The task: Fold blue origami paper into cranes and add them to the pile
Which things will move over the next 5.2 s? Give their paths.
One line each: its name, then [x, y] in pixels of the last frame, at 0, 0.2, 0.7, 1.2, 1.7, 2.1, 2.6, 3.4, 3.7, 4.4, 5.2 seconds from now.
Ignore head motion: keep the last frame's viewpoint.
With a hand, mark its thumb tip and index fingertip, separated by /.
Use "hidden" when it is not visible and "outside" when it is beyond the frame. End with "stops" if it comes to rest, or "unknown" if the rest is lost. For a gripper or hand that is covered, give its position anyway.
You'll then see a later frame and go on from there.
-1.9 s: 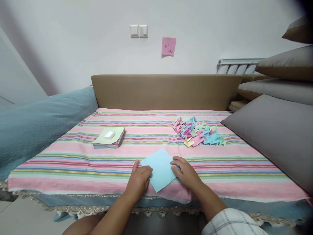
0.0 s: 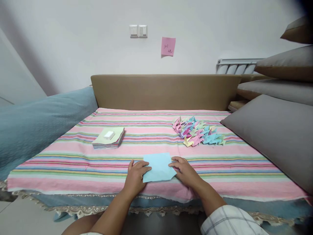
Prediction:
left hand: [147, 175]/[152, 169] [147, 176]/[151, 169] [148, 174]/[151, 170] [149, 168]/[145, 173] [149, 167]/[145, 172] [148, 168]/[149, 165] [162, 181]/[163, 170] [161, 180]/[162, 170] [154, 175]/[155, 171] [147, 169]/[144, 160] [148, 177]/[153, 176]
right hand: [175, 170]/[168, 166] [174, 171]/[168, 166] [175, 171]/[169, 167] [171, 166]/[175, 172] [172, 165]/[174, 171] [172, 166]/[175, 170] [172, 165]/[173, 166] [169, 172]/[163, 172] [176, 171]/[169, 171] [174, 167]/[173, 157] [178, 168]/[171, 167]

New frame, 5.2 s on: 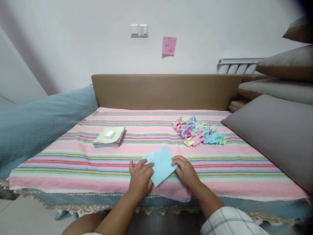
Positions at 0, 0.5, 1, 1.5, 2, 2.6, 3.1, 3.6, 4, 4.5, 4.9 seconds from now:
light blue origami paper: [160, 165] [161, 168] [161, 167] [161, 166] [160, 161] stops
left hand: [148, 176]/[153, 175] [156, 178]/[160, 175] [157, 181]/[161, 171] [149, 175]/[150, 166] [147, 167]/[145, 167] [145, 163]/[142, 167] [153, 170]/[156, 165] [164, 191]/[166, 171] stops
right hand: [178, 167]/[171, 166] [175, 173]/[169, 170] [172, 178]/[163, 170] [179, 171]/[172, 167] [177, 167]/[176, 168] [175, 162]/[179, 166] [176, 163]/[176, 159] [172, 166]/[167, 163] [166, 173]/[160, 166] [173, 171]/[166, 168] [180, 169]/[174, 169]

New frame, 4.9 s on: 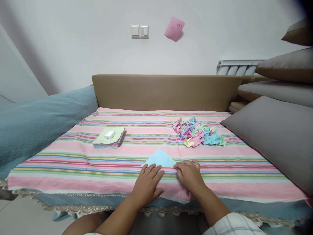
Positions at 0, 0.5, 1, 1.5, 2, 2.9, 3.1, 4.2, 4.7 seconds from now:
light blue origami paper: [160, 160] [160, 160] [160, 160] [160, 160] [160, 159] [161, 163] [162, 166] [161, 164] [160, 170]
left hand: [163, 191]/[165, 172] [161, 191]/[165, 172] [150, 186]/[154, 169] [143, 170]/[144, 169] [145, 167]/[146, 163] [142, 170]/[146, 170] [142, 172]/[148, 170] [147, 171]/[150, 172] [142, 170]/[146, 171]
right hand: [180, 170]/[174, 169] [178, 166]/[177, 168] [178, 167]/[177, 168] [178, 168]/[176, 166] [177, 167]/[175, 160] [176, 161]/[173, 164] [177, 166]/[175, 163] [175, 168]/[172, 169] [174, 177]/[165, 166]

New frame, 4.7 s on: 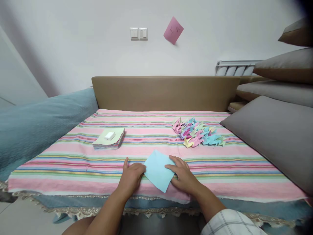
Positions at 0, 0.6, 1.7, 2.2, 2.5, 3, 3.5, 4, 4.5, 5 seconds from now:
light blue origami paper: [159, 170] [160, 171] [158, 165] stops
left hand: [142, 171]/[146, 172] [149, 183]/[154, 170] [144, 169]/[142, 173] [144, 169]/[147, 166] [161, 189]/[166, 176] [160, 193]/[166, 177] [154, 180]/[157, 179] [144, 172]/[144, 175] [143, 172]/[143, 163] [142, 173]/[146, 172]
right hand: [174, 178]/[165, 167] [173, 179]/[165, 167] [173, 167]/[175, 172] [174, 168]/[175, 169] [172, 169]/[169, 168] [166, 175]/[160, 172] [171, 170]/[168, 171] [174, 169]/[171, 170] [172, 171]/[171, 163] [176, 171]/[171, 171]

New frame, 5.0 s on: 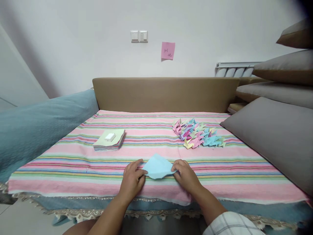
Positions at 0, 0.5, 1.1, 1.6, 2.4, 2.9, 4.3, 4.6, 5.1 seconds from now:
left hand: [142, 174]/[147, 174] [142, 175]/[150, 170] [142, 176]/[149, 168] [144, 169]/[146, 169] [145, 167]/[143, 161] [147, 167]/[145, 159] [153, 179]/[151, 174] [153, 178]/[152, 173] [154, 182]/[156, 168]
right hand: [176, 172]/[172, 172] [178, 173]/[168, 172] [179, 178]/[170, 172] [176, 169]/[172, 168] [174, 164]/[172, 159] [159, 184]/[156, 173] [160, 182]/[158, 172] [160, 179]/[158, 169] [161, 177]/[159, 168]

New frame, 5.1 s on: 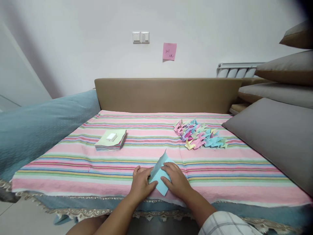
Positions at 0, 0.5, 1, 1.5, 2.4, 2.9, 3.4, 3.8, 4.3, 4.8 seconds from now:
light blue origami paper: [161, 171] [163, 172] [164, 172] [164, 170] [164, 164] [164, 164] [161, 168] [162, 167] [159, 168] [158, 169]
left hand: [156, 182]/[158, 169] [153, 179]/[161, 172] [152, 185]/[160, 177] [154, 185]/[160, 179] [153, 176]/[154, 175] [149, 178]/[159, 169] stops
right hand: [163, 177]/[160, 168] [165, 175]/[160, 169] [168, 174]/[165, 173] [165, 175]/[162, 174] [162, 178]/[158, 172] [162, 178]/[157, 172] [172, 168]/[169, 161] [175, 158]/[171, 152] [171, 162]/[164, 157] [168, 164]/[160, 164]

